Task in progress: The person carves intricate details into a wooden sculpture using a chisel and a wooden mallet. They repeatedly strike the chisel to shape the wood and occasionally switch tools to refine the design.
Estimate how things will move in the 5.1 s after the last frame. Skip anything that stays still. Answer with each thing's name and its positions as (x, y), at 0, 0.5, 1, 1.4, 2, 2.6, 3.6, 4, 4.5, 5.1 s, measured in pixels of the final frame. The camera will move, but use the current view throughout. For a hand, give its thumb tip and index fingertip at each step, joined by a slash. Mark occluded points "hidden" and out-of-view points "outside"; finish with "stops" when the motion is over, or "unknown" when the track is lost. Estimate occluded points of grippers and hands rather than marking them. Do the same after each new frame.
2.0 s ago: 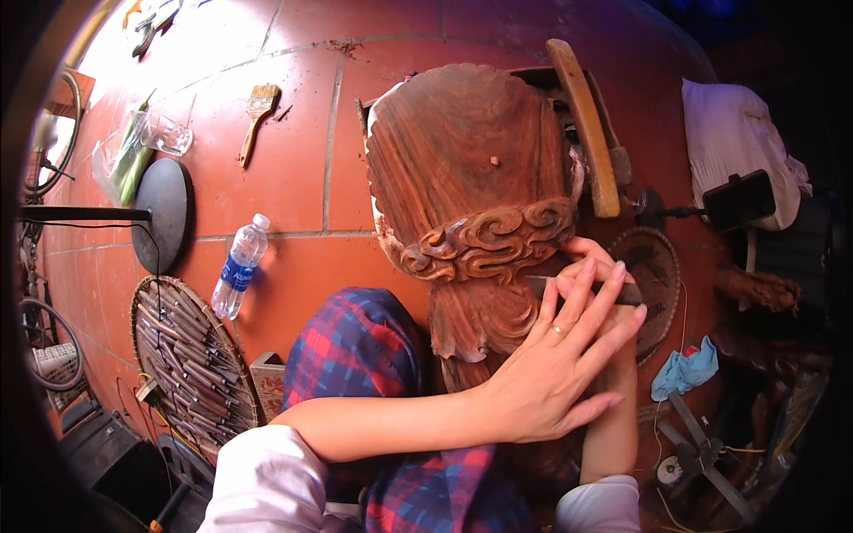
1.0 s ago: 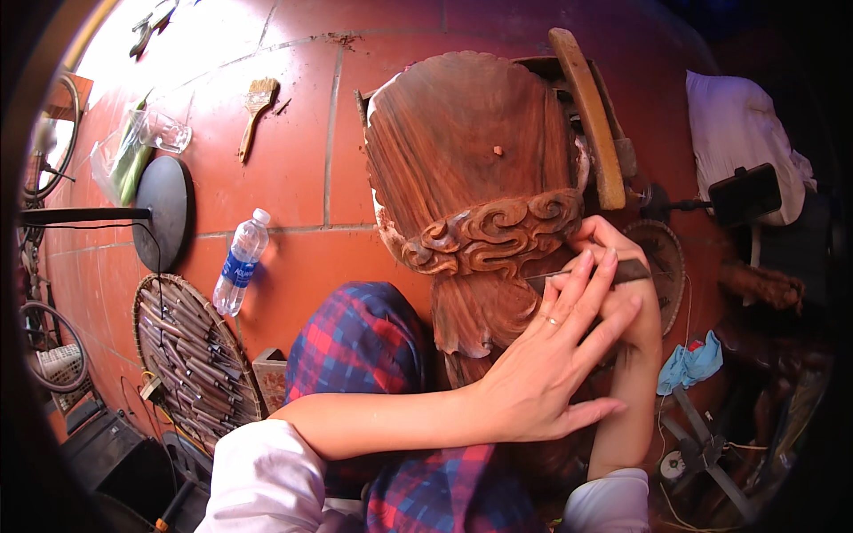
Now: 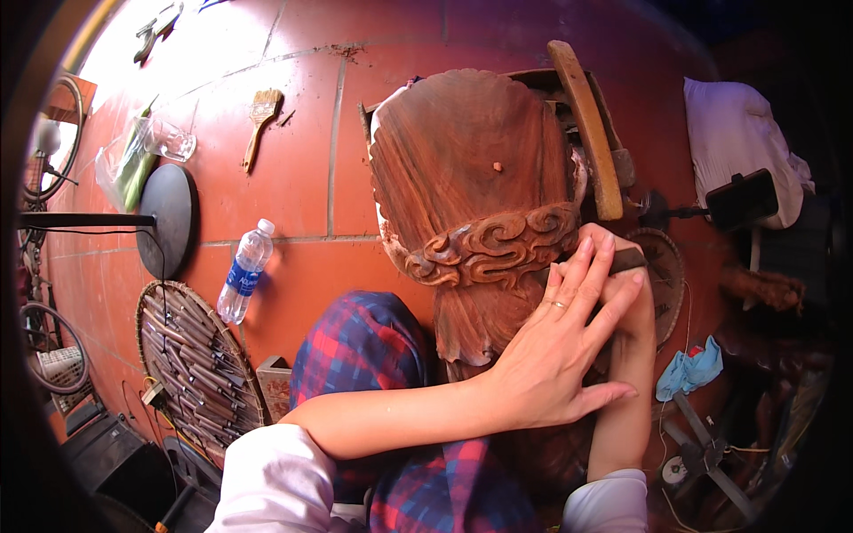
short flat steel carving blade: (597, 266) (588, 275) (585, 290) (586, 281) (589, 291) (592, 279) (585, 279) (615, 320) (580, 304) (581, 307)
left hand: (623, 395)/(635, 278) (622, 401)/(633, 284) (616, 410)/(632, 294) (608, 407)/(628, 296) unknown
right hand: (565, 270)/(575, 254) (567, 264)/(577, 258) (565, 276)/(572, 269) (560, 282)/(561, 266) (565, 292)/(562, 270) (559, 274)/(560, 259) (556, 278)/(562, 252) (589, 300)/(592, 293) (559, 315)/(560, 280) (561, 305)/(564, 281)

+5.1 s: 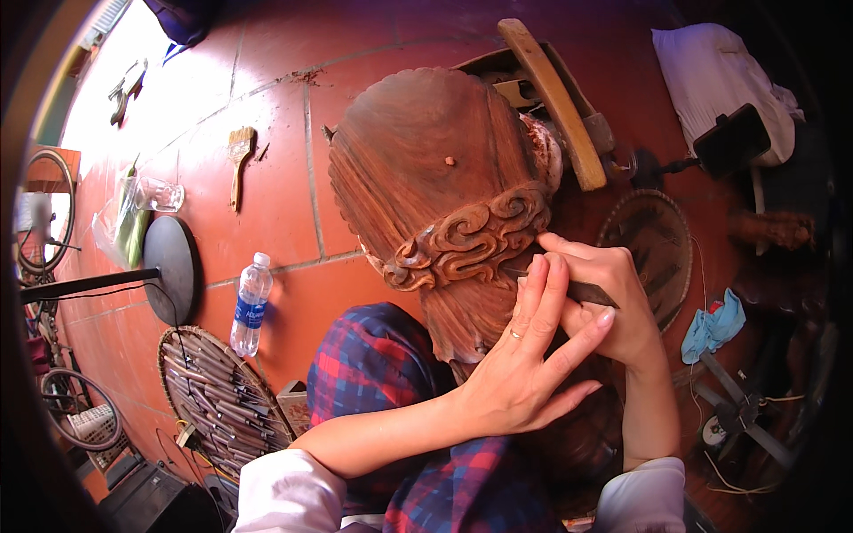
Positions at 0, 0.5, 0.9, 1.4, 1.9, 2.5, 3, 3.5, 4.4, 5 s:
short flat steel carving blade: (568, 288) (576, 287) (579, 281) (575, 287) (562, 266) (568, 269) (579, 272) (581, 257) (578, 277) (586, 287)
left hand: (588, 383)/(608, 312) (592, 382)/(614, 306) (593, 383)/(617, 307) (587, 406)/(613, 333) (588, 390)/(606, 311) (597, 371)/(620, 288) (603, 389)/(625, 297) (610, 372)/(618, 264) (602, 394)/(612, 267) (595, 414)/(622, 314)
right hand: (545, 290)/(545, 264) (553, 283)/(547, 256) (553, 284)/(549, 259) (552, 292)/(553, 271) (548, 284)/(542, 256) (539, 267)/(544, 250) (546, 273)/(550, 256) (549, 257)/(552, 248) (549, 275)/(553, 241) (559, 275)/(561, 248)

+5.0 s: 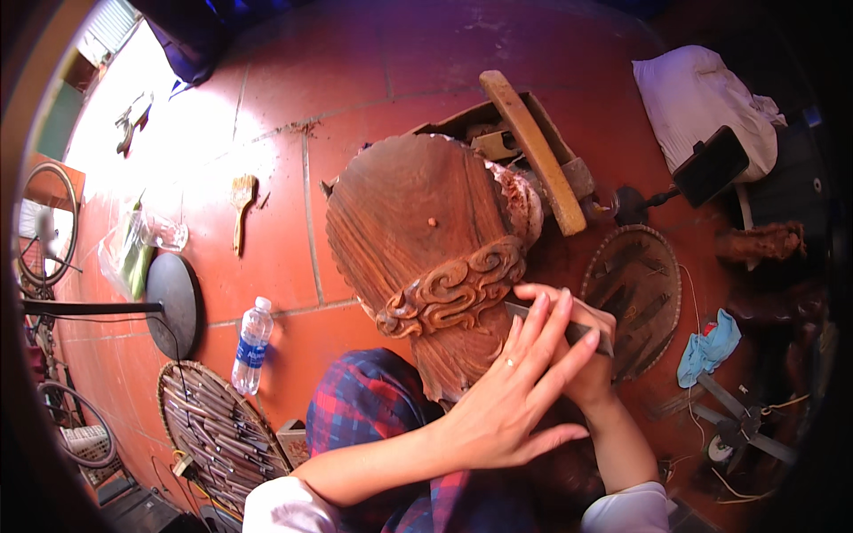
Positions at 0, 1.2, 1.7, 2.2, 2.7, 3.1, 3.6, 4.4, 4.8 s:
short flat steel carving blade: (562, 328) (540, 326) (526, 306) (511, 303) (551, 326) (564, 315) (543, 310) (549, 306) (547, 315)
left hand: (578, 443)/(596, 351) (567, 412)/(584, 359) (549, 390)/(553, 331) (548, 388)/(551, 325) (561, 411)/(577, 360) (572, 405)/(597, 355) (569, 401)/(587, 345) (583, 402)/(593, 323) (574, 412)/(588, 326)
right hand: (537, 319)/(538, 294) (512, 334)/(510, 317) (500, 318)/(509, 307) (493, 321)/(505, 302) (532, 337)/(537, 320) (545, 322)/(544, 307) (539, 324)/(528, 306) (529, 305)/(528, 294) (525, 312)/(530, 300)

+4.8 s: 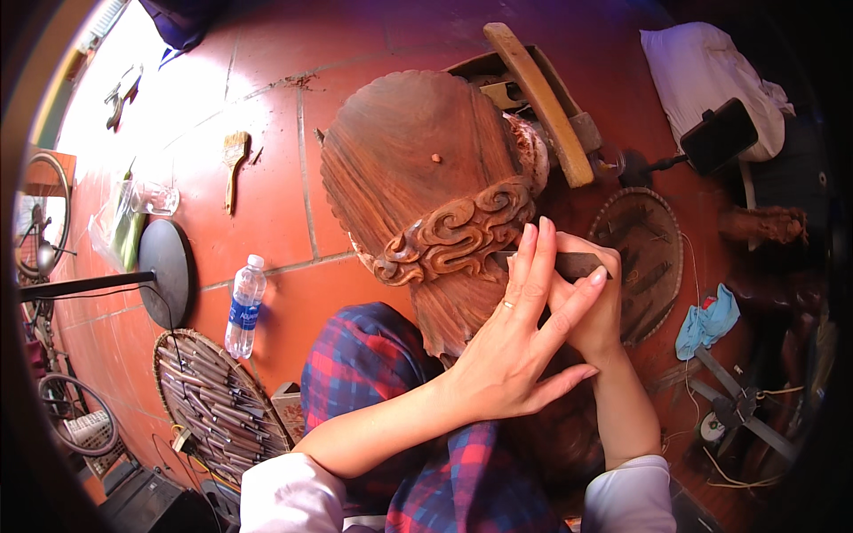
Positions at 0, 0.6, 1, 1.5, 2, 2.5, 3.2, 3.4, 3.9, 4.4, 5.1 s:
short flat steel carving blade: (557, 264) (585, 256) (573, 239) (565, 218) (568, 253) (578, 228) (571, 220) (571, 246) (560, 218) (612, 273) hidden
left hand: (584, 370)/(603, 275) (593, 391)/(626, 315) (602, 355)/(625, 272) (619, 332)/(623, 234) (607, 351)/(617, 260) (624, 347)/(614, 239) (616, 326)/(589, 214) (616, 349)/(598, 234) (609, 333)/(586, 215) (546, 356)/(558, 270) (521, 330)/(544, 296)
right hand: (534, 261)/(538, 248) (562, 249)/(558, 253) (535, 265)/(535, 252) (548, 255)/(534, 236) (542, 266)/(535, 257) (543, 250)/(536, 248) (541, 229)/(535, 232) (542, 249)/(534, 247) (532, 233)/(523, 227) (597, 281)/(595, 272) (605, 326)/(608, 335)

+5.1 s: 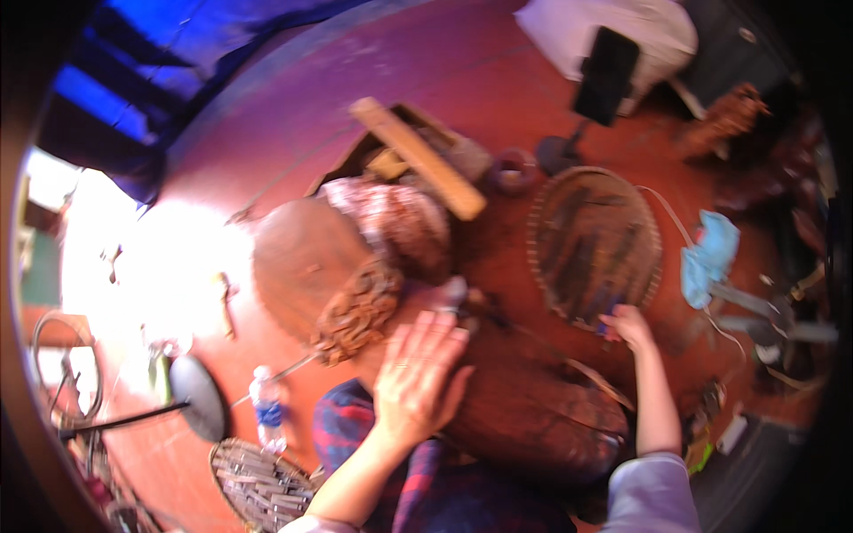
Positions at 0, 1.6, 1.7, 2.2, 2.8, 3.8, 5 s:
long flat steel carving blade: hidden (582, 272) (572, 268) (581, 263) (497, 264) (486, 268) (490, 259)
left hand: (461, 370)/(462, 335) (448, 376)/(465, 368) (454, 373)/(469, 365) (467, 385)/(479, 364) (554, 374)/(539, 299) (545, 365)/(481, 284) (540, 368)/(456, 274)
right hand: (601, 317)/(608, 324) (577, 287)/(579, 295) (557, 279)/(565, 292) (588, 297)/(577, 278) (449, 320)/(438, 305) (447, 302)/(442, 299) (448, 292)/(440, 281)

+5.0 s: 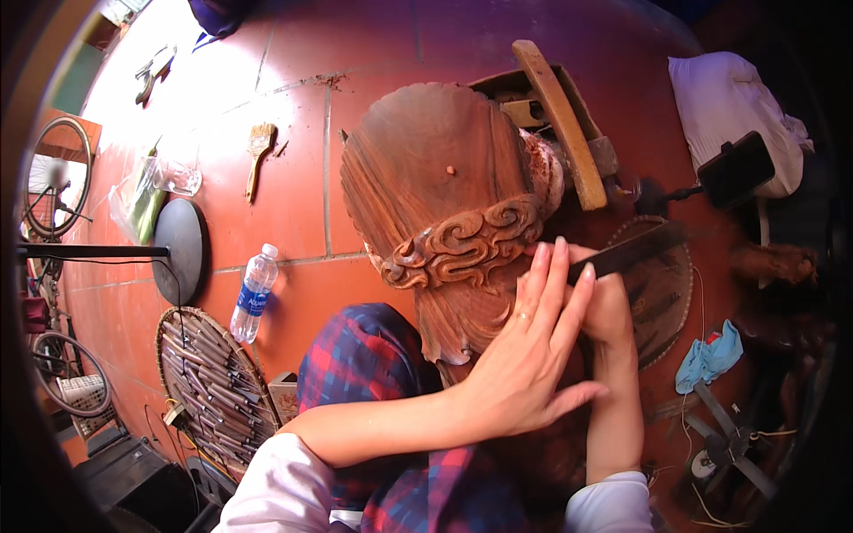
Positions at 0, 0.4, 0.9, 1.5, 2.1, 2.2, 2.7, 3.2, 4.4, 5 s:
long flat steel carving blade: (608, 259) (609, 269) (608, 252) (610, 262) (613, 264) (606, 272) (605, 364) (599, 301) (609, 275) (602, 312)
left hand: (604, 378)/(587, 257) (603, 388)/(583, 258) (611, 358)/(589, 238) (616, 373)/(588, 247) (609, 372)/(580, 241) (605, 394)/(583, 266) (535, 420)/(573, 390) (573, 404)/(600, 332) (603, 375)/(587, 246) (587, 401)/(572, 271)
right hand: (546, 267)/(539, 251) (540, 275)/(537, 251) (552, 255)/(550, 238) (563, 256)/(549, 249) (554, 260)/(548, 246) (551, 271)/(540, 256) (558, 310)/(586, 323) (537, 302)/(536, 284) (548, 267)/(541, 252) (540, 293)/(535, 266)

